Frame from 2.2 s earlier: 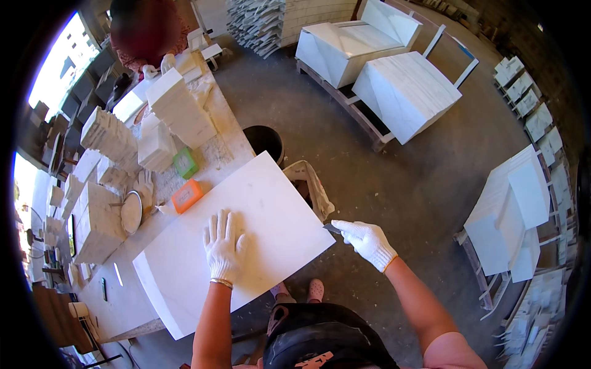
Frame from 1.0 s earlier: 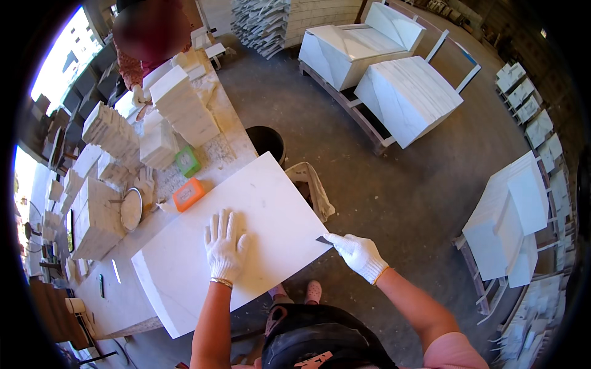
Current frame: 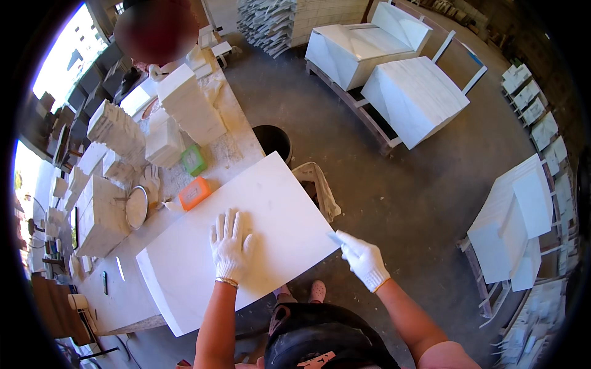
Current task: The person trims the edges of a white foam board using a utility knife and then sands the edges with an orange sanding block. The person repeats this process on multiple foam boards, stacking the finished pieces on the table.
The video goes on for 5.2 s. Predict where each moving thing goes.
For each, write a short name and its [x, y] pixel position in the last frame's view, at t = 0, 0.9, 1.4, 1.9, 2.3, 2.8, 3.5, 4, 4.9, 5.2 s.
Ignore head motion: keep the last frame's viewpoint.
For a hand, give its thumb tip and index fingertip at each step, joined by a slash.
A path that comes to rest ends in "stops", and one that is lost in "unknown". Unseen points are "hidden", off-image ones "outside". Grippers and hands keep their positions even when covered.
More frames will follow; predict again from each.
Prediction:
flat metal scraper blade: [334, 238] [332, 266] [336, 232] [330, 241] [332, 237] [336, 236] [316, 248] [323, 245] [344, 272] [325, 284]
right hand: [342, 253]/[334, 237] [336, 272]/[334, 257] [349, 241]/[343, 229] [346, 244]/[334, 236] [347, 244]/[337, 234] [355, 249]/[342, 233] [334, 258]/[324, 246] [338, 254]/[327, 242] [345, 285]/[343, 271] [330, 293]/[323, 295]

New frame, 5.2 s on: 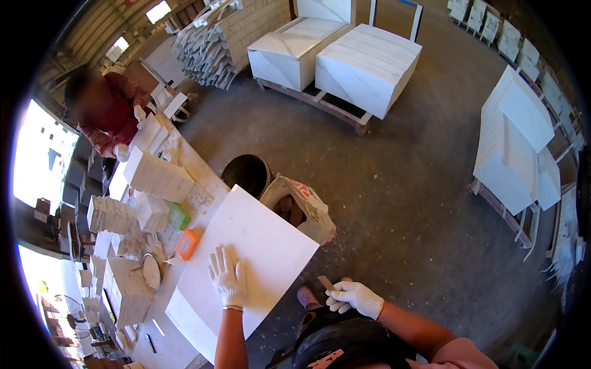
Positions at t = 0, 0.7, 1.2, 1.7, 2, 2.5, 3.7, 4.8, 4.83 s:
flat metal scraper blade: [327, 284] [295, 291] [245, 300] [276, 307] [273, 304] [270, 300] [304, 298] [219, 314] [221, 316]
flat metal scraper blade: [158, 327] [158, 327] [158, 327] [158, 327] [158, 327] [158, 327] [178, 345] [191, 333] [188, 330]
left hand: [241, 264]/[223, 248] [264, 298]/[263, 281] [240, 301]/[264, 302] [220, 277]/[209, 264] [222, 266]/[206, 253] [211, 259]/[202, 253] [196, 349]/[186, 344] [205, 334]/[214, 330] [208, 331]/[216, 328]
right hand: [334, 292]/[329, 295] [297, 305]/[295, 288] [255, 322]/[254, 295] [277, 317]/[279, 317] [275, 313]/[276, 312] [275, 308]/[276, 311] [307, 303]/[307, 305] [230, 323]/[224, 307] [230, 324]/[224, 309]

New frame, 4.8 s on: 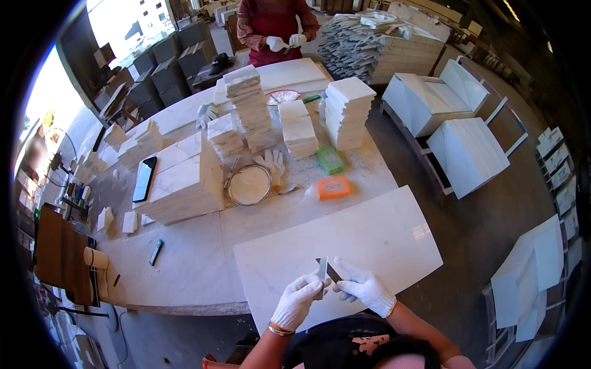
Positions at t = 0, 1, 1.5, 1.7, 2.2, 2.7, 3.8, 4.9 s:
flat metal scraper blade: [331, 272] [356, 240] [366, 215] stops
flat metal scraper blade: [322, 269] [459, 258] [451, 252] [449, 250] [450, 254] [450, 256] [449, 255] [446, 260]
left hand: [312, 281]/[318, 282] [365, 257]/[366, 249] [370, 241]/[377, 223] stops
right hand: [343, 283]/[338, 266] [449, 268]/[443, 263] [440, 261]/[438, 256] [437, 261]/[433, 257] [440, 265]/[433, 261] [438, 268]/[435, 262] [438, 270]/[434, 261] [433, 274]/[431, 264]

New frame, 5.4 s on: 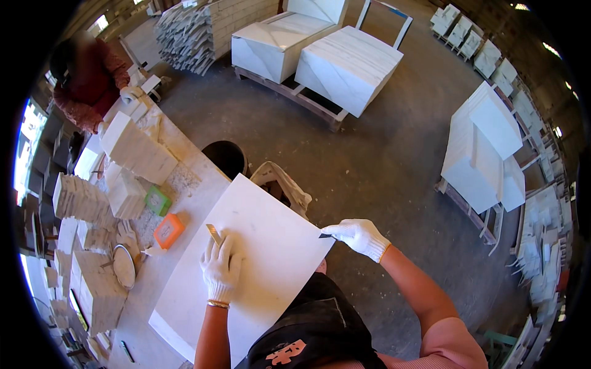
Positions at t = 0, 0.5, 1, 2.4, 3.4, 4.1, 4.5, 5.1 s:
flat metal scraper blade: [214, 234] [215, 234] [215, 234] [223, 255] [248, 226] [251, 215] stops
flat metal scraper blade: [326, 235] [330, 241] [328, 240] [360, 244] [308, 230] [294, 232] [298, 236] [294, 228]
left hand: [237, 257]/[229, 238] [237, 256]/[229, 238] [237, 256]/[229, 238] [231, 280]/[226, 264] [253, 251]/[252, 236] [260, 237]/[258, 220] stops
right hand: [338, 235]/[325, 233] [341, 239]/[328, 238] [340, 238]/[326, 236] [361, 258]/[362, 242] [317, 233]/[307, 224] [304, 234]/[291, 228] [307, 237]/[296, 232] [301, 228]/[290, 225]

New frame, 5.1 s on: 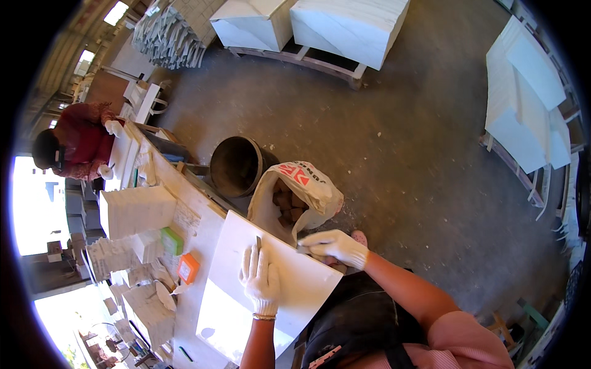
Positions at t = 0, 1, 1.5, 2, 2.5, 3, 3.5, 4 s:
flat metal scraper blade: [304, 250] [331, 270] [336, 272] [342, 278] [349, 280] [355, 261] [351, 272] [345, 259]
right hand: [311, 251]/[301, 246] [337, 269]/[325, 264] [340, 271]/[329, 267] [346, 273]/[334, 269] [354, 273]/[342, 270] [356, 266]/[353, 264] [361, 284]/[359, 267] [347, 262]/[347, 259]

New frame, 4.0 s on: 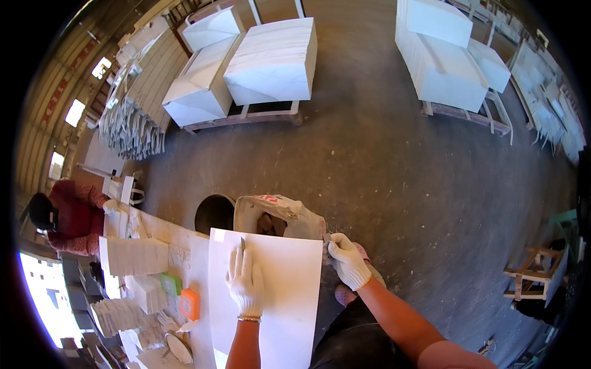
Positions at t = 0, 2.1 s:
flat metal scraper blade: [243, 244] [237, 256]
flat metal scraper blade: [328, 242] [302, 300]
right hand: [331, 242]/[330, 242] [314, 291]/[313, 291]

